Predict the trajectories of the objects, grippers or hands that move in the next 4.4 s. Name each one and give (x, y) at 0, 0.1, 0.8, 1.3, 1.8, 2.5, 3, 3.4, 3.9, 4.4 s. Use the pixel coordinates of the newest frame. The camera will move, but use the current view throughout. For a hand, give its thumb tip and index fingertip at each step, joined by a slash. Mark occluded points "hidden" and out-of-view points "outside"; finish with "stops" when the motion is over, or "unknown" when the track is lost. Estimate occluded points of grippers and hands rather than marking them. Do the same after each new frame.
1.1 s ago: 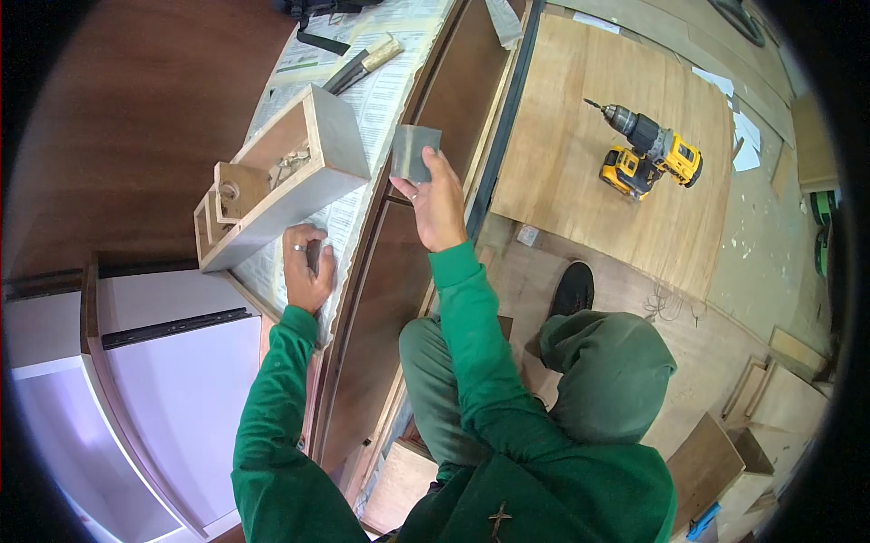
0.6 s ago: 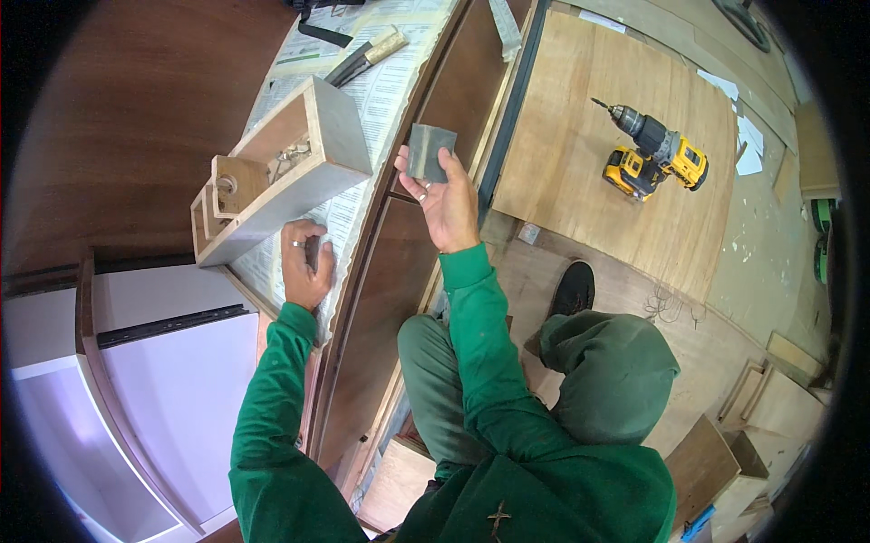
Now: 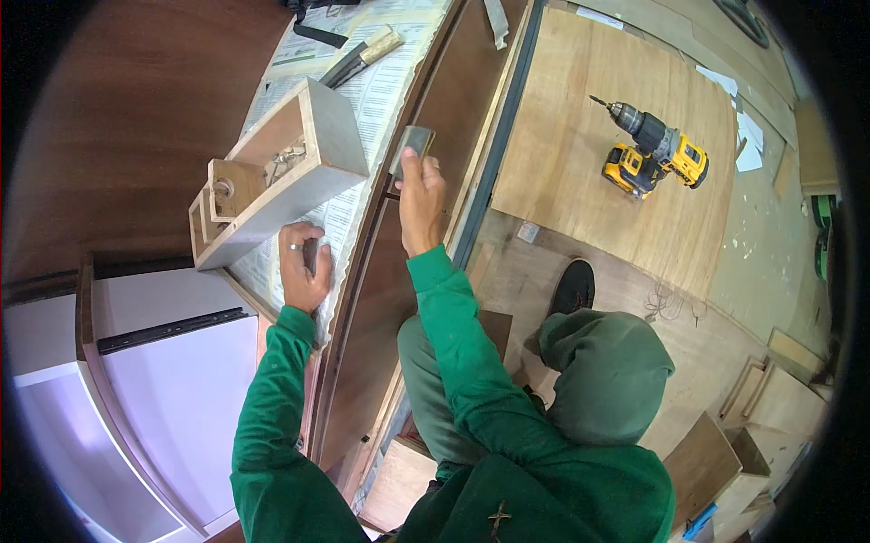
gray sandpaper block: (412, 151) (408, 153) (412, 143) (427, 102) (414, 136) (410, 153) (394, 194) (402, 171) (399, 183) (378, 248)
right hand: (412, 153)/(398, 164) (407, 155)/(397, 163) (413, 145)/(405, 151) (428, 102)/(421, 116) (416, 139)/(404, 154) (410, 155)/(402, 159) (395, 198)/(384, 205) (401, 176)/(394, 186) (397, 191)/(391, 200) (385, 250)/(378, 244)

